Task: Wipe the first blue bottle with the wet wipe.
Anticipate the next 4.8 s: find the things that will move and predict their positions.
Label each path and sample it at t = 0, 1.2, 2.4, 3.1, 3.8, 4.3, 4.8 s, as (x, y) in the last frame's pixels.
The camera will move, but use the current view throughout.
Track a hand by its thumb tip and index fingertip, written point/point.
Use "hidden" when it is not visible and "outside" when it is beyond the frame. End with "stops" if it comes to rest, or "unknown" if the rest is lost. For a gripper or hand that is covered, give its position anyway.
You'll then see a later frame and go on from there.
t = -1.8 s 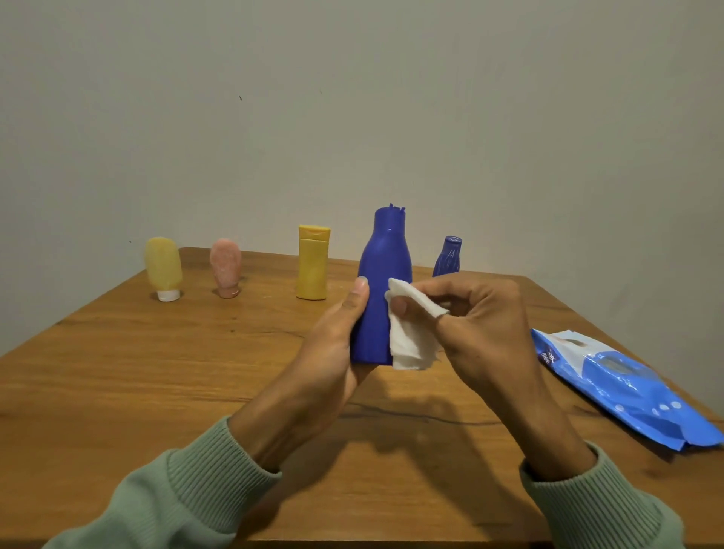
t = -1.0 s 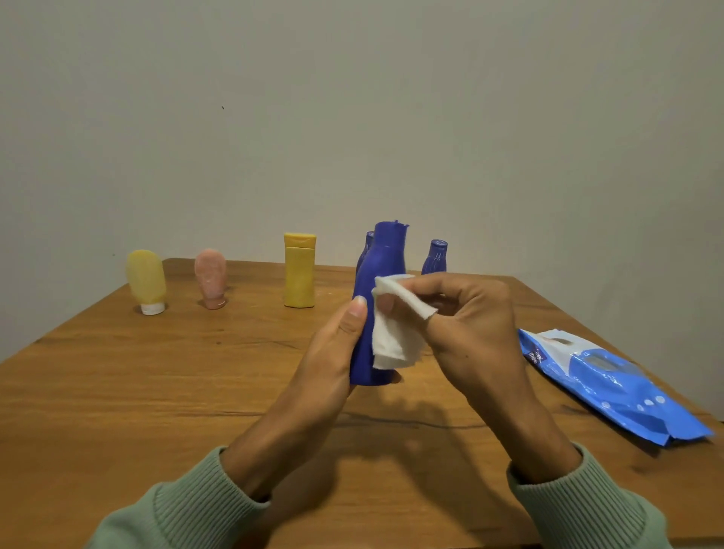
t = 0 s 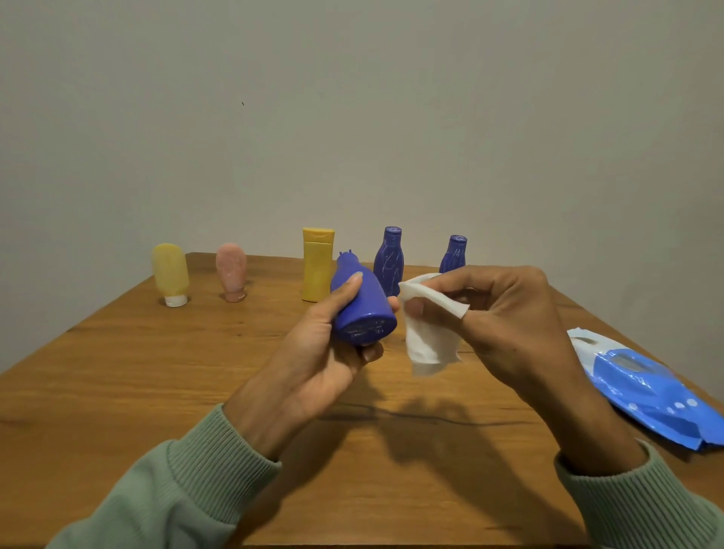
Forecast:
plain blue bottle: (361, 301) (354, 298) (354, 311) (360, 315) (359, 316) (373, 308) (382, 314)
white wet wipe: (430, 323) (379, 338) (392, 335) (410, 322) (409, 322) (452, 305) (471, 302)
left hand: (365, 279)/(378, 284) (376, 291)/(396, 304) (378, 297)/(395, 306) (371, 295)/(381, 304) (372, 298)/(383, 308) (393, 309)/(392, 305) (403, 353)/(394, 301)
right hand: (410, 303)/(411, 285) (372, 339)/(363, 307) (382, 336)/(373, 308) (400, 319)/(394, 296) (401, 326)/(395, 300) (436, 288)/(441, 270) (453, 276)/(456, 259)

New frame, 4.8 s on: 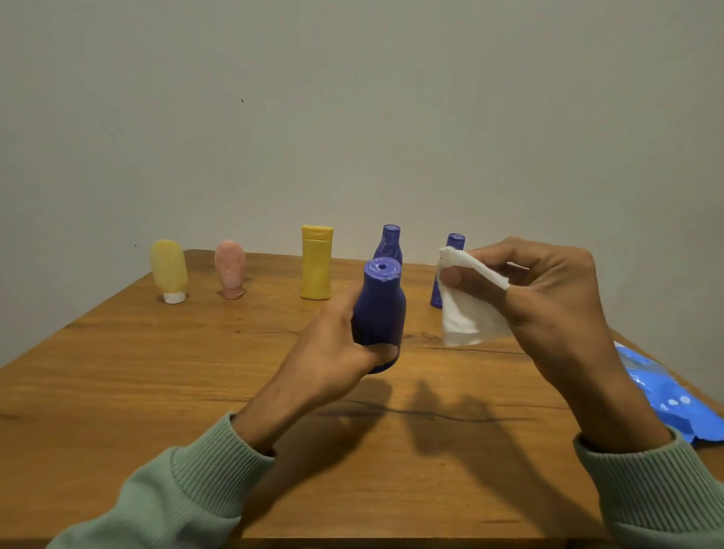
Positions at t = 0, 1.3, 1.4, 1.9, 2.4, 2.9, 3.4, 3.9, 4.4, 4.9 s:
plain blue bottle: (380, 311) (380, 324) (379, 323) (379, 319) (383, 323) (389, 324) (388, 329) (390, 320) (380, 326) (389, 316)
white wet wipe: (468, 299) (432, 338) (433, 339) (432, 341) (432, 336) (451, 330) (451, 335) (454, 325) (431, 339) (487, 316)
left hand: (401, 350)/(392, 298) (376, 341)/(400, 298) (376, 340)/(396, 296) (374, 339)/(394, 293) (375, 342)/(402, 298) (383, 343)/(407, 304) (384, 347)/(413, 308) (393, 342)/(414, 299) (387, 346)/(403, 298) (392, 344)/(402, 303)
right hand: (451, 273)/(454, 256) (402, 309)/(412, 288) (403, 321)/(407, 297) (403, 326)/(410, 294) (408, 308)/(414, 288) (425, 298)/(426, 286) (424, 305)/(423, 294) (437, 299)/(432, 283) (402, 327)/(402, 301) (464, 293)/(466, 273)

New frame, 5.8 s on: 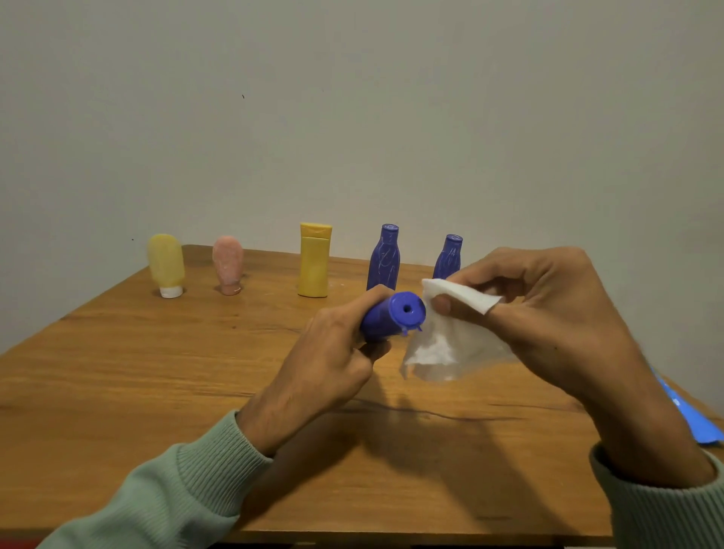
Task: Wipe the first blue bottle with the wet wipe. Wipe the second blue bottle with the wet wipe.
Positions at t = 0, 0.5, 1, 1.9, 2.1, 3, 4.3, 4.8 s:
plain blue bottle: (390, 317) (387, 323) (387, 306) (540, 300) (546, 305) (506, 310) stops
blue bottle with white scribbles: (448, 260) (448, 260) (448, 260) (448, 260) (448, 260) (448, 260) (470, 202) (441, 219)
white wet wipe: (450, 331) (441, 330) (491, 310) (548, 337) (548, 339) (536, 335) (452, 304) (464, 301)
left hand: (387, 345)/(404, 300) (386, 345)/(404, 299) (389, 348)/(394, 304) (509, 330)/(503, 293) (516, 334)/(508, 297) (464, 323)/(469, 296) (443, 280)/(447, 262) (423, 278)/(420, 254)
right hand: (433, 300)/(436, 286) (414, 304)/(417, 285) (472, 285)/(475, 268) (538, 312)/(544, 315) (541, 313)/(546, 314) (518, 309)/(524, 308) (442, 282)/(441, 271) (454, 271)/(463, 267)

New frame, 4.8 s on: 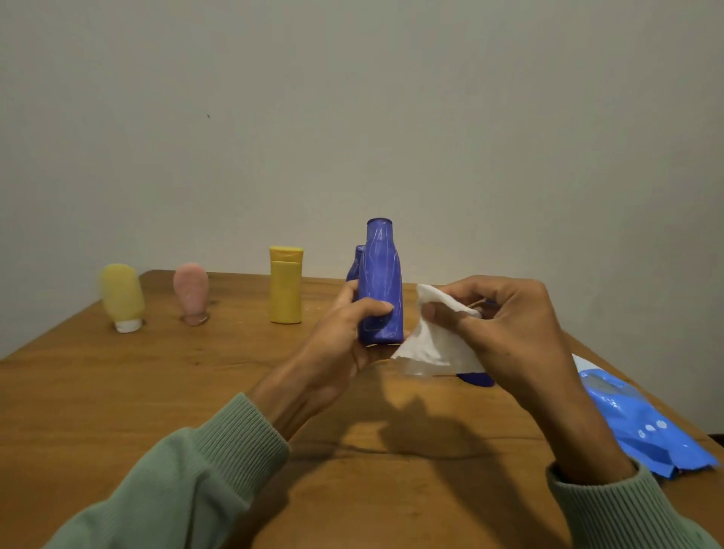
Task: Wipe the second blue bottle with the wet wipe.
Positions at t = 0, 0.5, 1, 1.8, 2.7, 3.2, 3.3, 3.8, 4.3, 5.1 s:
blue bottle with white scribbles: (380, 283) (332, 316) (329, 327) (335, 312) (338, 325) (332, 324) (337, 329) (331, 323) (338, 329) (362, 348)
white wet wipe: (437, 336) (359, 390) (345, 383) (339, 375) (368, 372) (371, 374) (375, 364) (377, 383) (379, 383) (389, 344)
left hand: (395, 308)/(392, 281) (306, 302)/(352, 307) (288, 307)/(366, 327) (308, 314)/(371, 323) (322, 319)/(369, 323) (318, 319)/(370, 328) (323, 322)/(371, 328) (317, 317)/(368, 321) (324, 323)/(373, 327) (356, 339)/(389, 351)
right hand: (425, 303)/(434, 299) (339, 366)/(339, 337) (329, 365)/(329, 332) (326, 378)/(316, 344) (347, 368)/(340, 333) (349, 356)/(346, 334) (357, 338)/(356, 320) (349, 358)/(350, 345) (352, 354)/(355, 345) (381, 323)/(384, 297)

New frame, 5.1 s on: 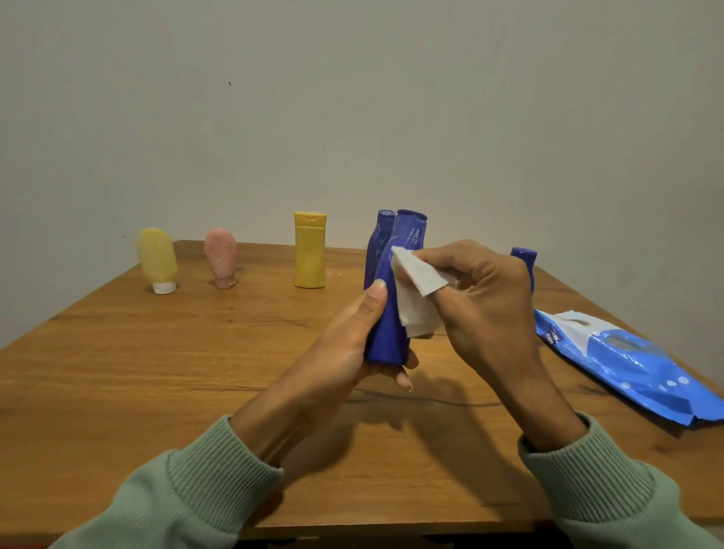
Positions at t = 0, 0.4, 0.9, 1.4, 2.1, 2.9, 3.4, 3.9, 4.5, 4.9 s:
blue bottle with white scribbles: (393, 291) (400, 303) (396, 317) (399, 287) (412, 307) (390, 280) (385, 280) (383, 282) (378, 282) (378, 285)
white wet wipe: (417, 290) (424, 278) (400, 295) (430, 278) (460, 255) (427, 289) (425, 297) (420, 309) (403, 322) (403, 320)
left hand: (386, 284)/(416, 300) (396, 295)/(419, 314) (398, 300)/(414, 306) (389, 280)/(429, 301) (400, 293)/(448, 325) (381, 274)/(430, 286) (374, 272)/(428, 280) (372, 276)/(414, 278) (369, 277)/(407, 286) (370, 280)/(402, 286)
right hand: (410, 269)/(412, 246) (418, 270)/(416, 238) (396, 305)/(388, 270) (422, 264)/(419, 234) (452, 229)/(454, 214) (415, 269)/(409, 252) (408, 275)/(403, 266) (402, 289)/(397, 273) (387, 307)/(379, 283) (388, 304)/(382, 280)

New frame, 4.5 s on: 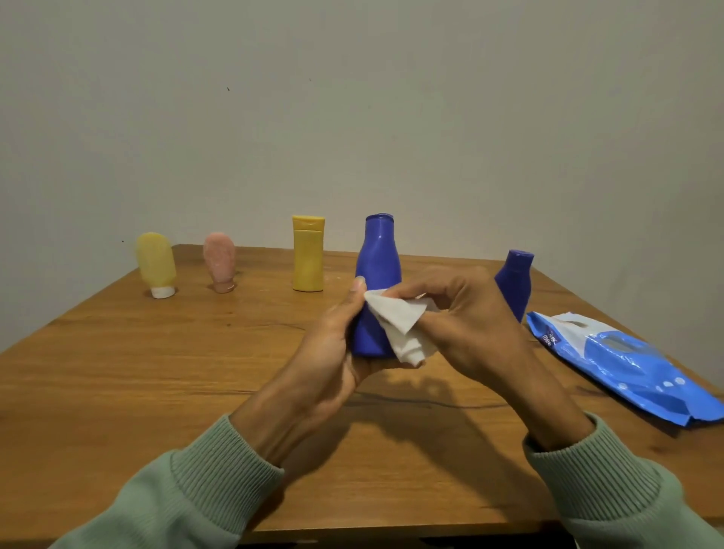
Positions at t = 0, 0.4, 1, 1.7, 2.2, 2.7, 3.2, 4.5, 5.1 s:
blue bottle with white scribbles: (377, 285) (376, 288) (368, 280) (377, 287) (408, 315) (385, 300) (369, 284) (366, 285) (371, 282)
white wet wipe: (402, 325) (401, 323) (405, 311) (407, 322) (442, 276) (412, 307) (393, 334) (402, 334) (415, 328)
left hand: (367, 280)/(405, 288) (368, 283)/(400, 289) (353, 274)/(385, 275) (370, 280)/(400, 286) (400, 304)/(427, 314) (378, 287)/(414, 299) (356, 277)/(391, 289) (381, 285)/(389, 288) (372, 277)/(378, 277)
right hand: (386, 310)/(378, 286) (387, 307)/(380, 283) (390, 294)/(386, 275) (391, 306)/(384, 285) (432, 253)/(434, 238) (397, 283)/(395, 268) (379, 322)/(370, 293) (384, 317)/(383, 297) (393, 308)/(397, 292)

